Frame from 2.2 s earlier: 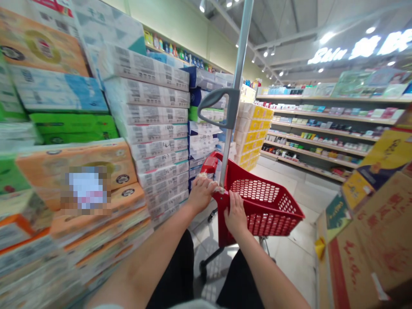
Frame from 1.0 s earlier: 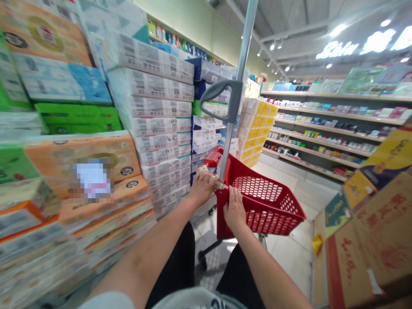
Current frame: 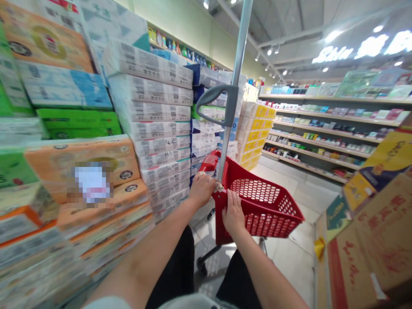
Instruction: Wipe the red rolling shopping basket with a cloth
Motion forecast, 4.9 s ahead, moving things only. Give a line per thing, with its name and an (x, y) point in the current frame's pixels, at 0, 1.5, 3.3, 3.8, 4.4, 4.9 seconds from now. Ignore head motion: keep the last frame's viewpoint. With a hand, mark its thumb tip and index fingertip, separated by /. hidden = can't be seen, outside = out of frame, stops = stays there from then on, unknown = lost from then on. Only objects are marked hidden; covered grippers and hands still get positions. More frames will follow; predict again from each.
small whitish cloth: (211, 181) (203, 173) (203, 170) (207, 182) (209, 184) (218, 188)
left hand: (215, 186)/(215, 185) (207, 174)/(202, 168) (205, 175)/(208, 168) (214, 190)/(216, 184) (213, 196)/(216, 187) (218, 189)/(215, 183)

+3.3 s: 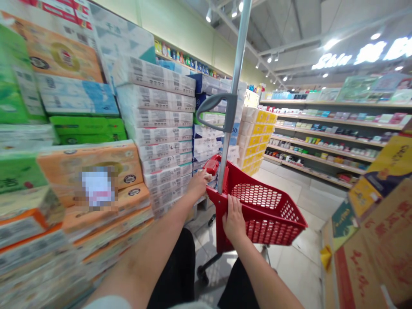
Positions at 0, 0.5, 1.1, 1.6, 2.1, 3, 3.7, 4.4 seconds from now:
small whitish cloth: (205, 174) (209, 186) (211, 188) (219, 192) (219, 193) (218, 194) (218, 192) (207, 186)
left hand: (207, 178)/(209, 172) (216, 194)/(217, 188) (214, 200)/(218, 191) (219, 193)/(217, 187) (219, 196)/(216, 189) (219, 196)/(217, 189) (217, 195)/(217, 190) (207, 191)/(208, 181)

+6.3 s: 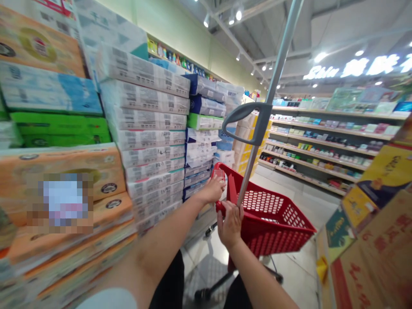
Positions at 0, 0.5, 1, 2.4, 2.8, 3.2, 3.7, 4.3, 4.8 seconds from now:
red rolling shopping basket: (259, 215) (257, 216) (248, 204) (244, 203) (248, 207) (246, 204) stops
small whitish cloth: (220, 182) (224, 195) (223, 187) (225, 205) (226, 209) (232, 206) (232, 207) (229, 197) (219, 205)
left hand: (221, 190)/(226, 188) (229, 201)/(232, 194) (221, 192)/(224, 183) (220, 207)/(226, 203) (224, 205)/(226, 208) (229, 204)/(228, 208) (228, 206)/(228, 209) (225, 194)/(225, 198) (218, 182)/(222, 182)
right hand: (221, 212)/(222, 203) (232, 220)/(234, 213) (234, 218)/(232, 212) (226, 215)/(227, 206) (226, 217)/(228, 207) (227, 217)/(230, 207) (226, 217)/(230, 207) (227, 208)/(229, 200) (221, 197)/(226, 191)

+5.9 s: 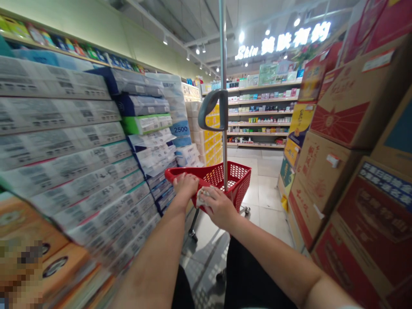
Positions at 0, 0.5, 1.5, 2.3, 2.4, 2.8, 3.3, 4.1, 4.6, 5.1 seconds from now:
small whitish cloth: (203, 197) (217, 196) (226, 201) (227, 198) (225, 199) (229, 193) (231, 194) (225, 195) (227, 194) (220, 195)
left hand: (195, 178)/(197, 180) (206, 202)/(211, 190) (215, 204)/(215, 189) (216, 201)/(215, 190) (216, 201)/(215, 190) (216, 201)/(215, 191) (216, 202)/(215, 192) (214, 205)/(217, 190) (211, 204)/(212, 190) (209, 206)/(211, 191)
right hand: (204, 206)/(196, 200) (221, 206)/(212, 199) (231, 210)/(222, 203) (231, 208)/(222, 199) (231, 209)/(222, 201) (232, 206)/(224, 196) (234, 207)/(227, 198) (227, 209)/(220, 198) (228, 209)/(221, 199) (223, 206)/(215, 196)

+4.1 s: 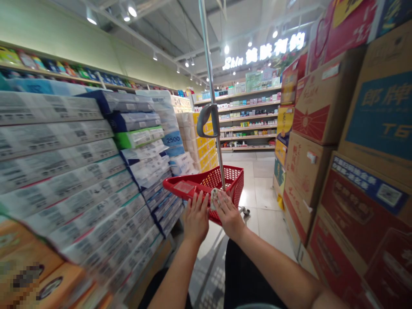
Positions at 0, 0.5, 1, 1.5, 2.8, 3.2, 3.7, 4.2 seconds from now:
red rolling shopping basket: (210, 187) (211, 187) (209, 188) (210, 191) (209, 193) (209, 194) (206, 197) (205, 198)
small whitish cloth: (216, 198) (217, 198) (209, 199) (204, 203) (192, 205) (188, 202) (188, 204) (183, 205)
left hand: (206, 209)/(209, 195) (203, 209)/(203, 196) (202, 211)/(202, 196) (198, 212)/(197, 198) (190, 209)/(189, 199) (185, 204)/(182, 198) (185, 204)/(183, 200) (178, 208)/(179, 205)
right hand: (218, 212)/(210, 201) (218, 212)/(211, 202) (214, 209)/(204, 201) (209, 213)/(201, 205) (198, 211)/(188, 204) (194, 207)/(184, 200) (190, 205)/(182, 202) (188, 214)/(179, 205)

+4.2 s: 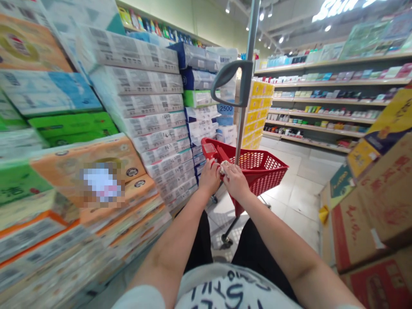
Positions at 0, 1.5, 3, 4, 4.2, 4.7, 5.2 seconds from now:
small whitish cloth: (224, 168) (224, 168) (238, 144) (242, 143) (238, 154) (237, 159) (229, 171)
right hand: (227, 178)/(221, 167) (226, 177)/(222, 168) (236, 155)/(230, 147) (241, 149)/(233, 142) (240, 160)/(231, 154) (241, 170)/(233, 161) (234, 180)/(225, 170)

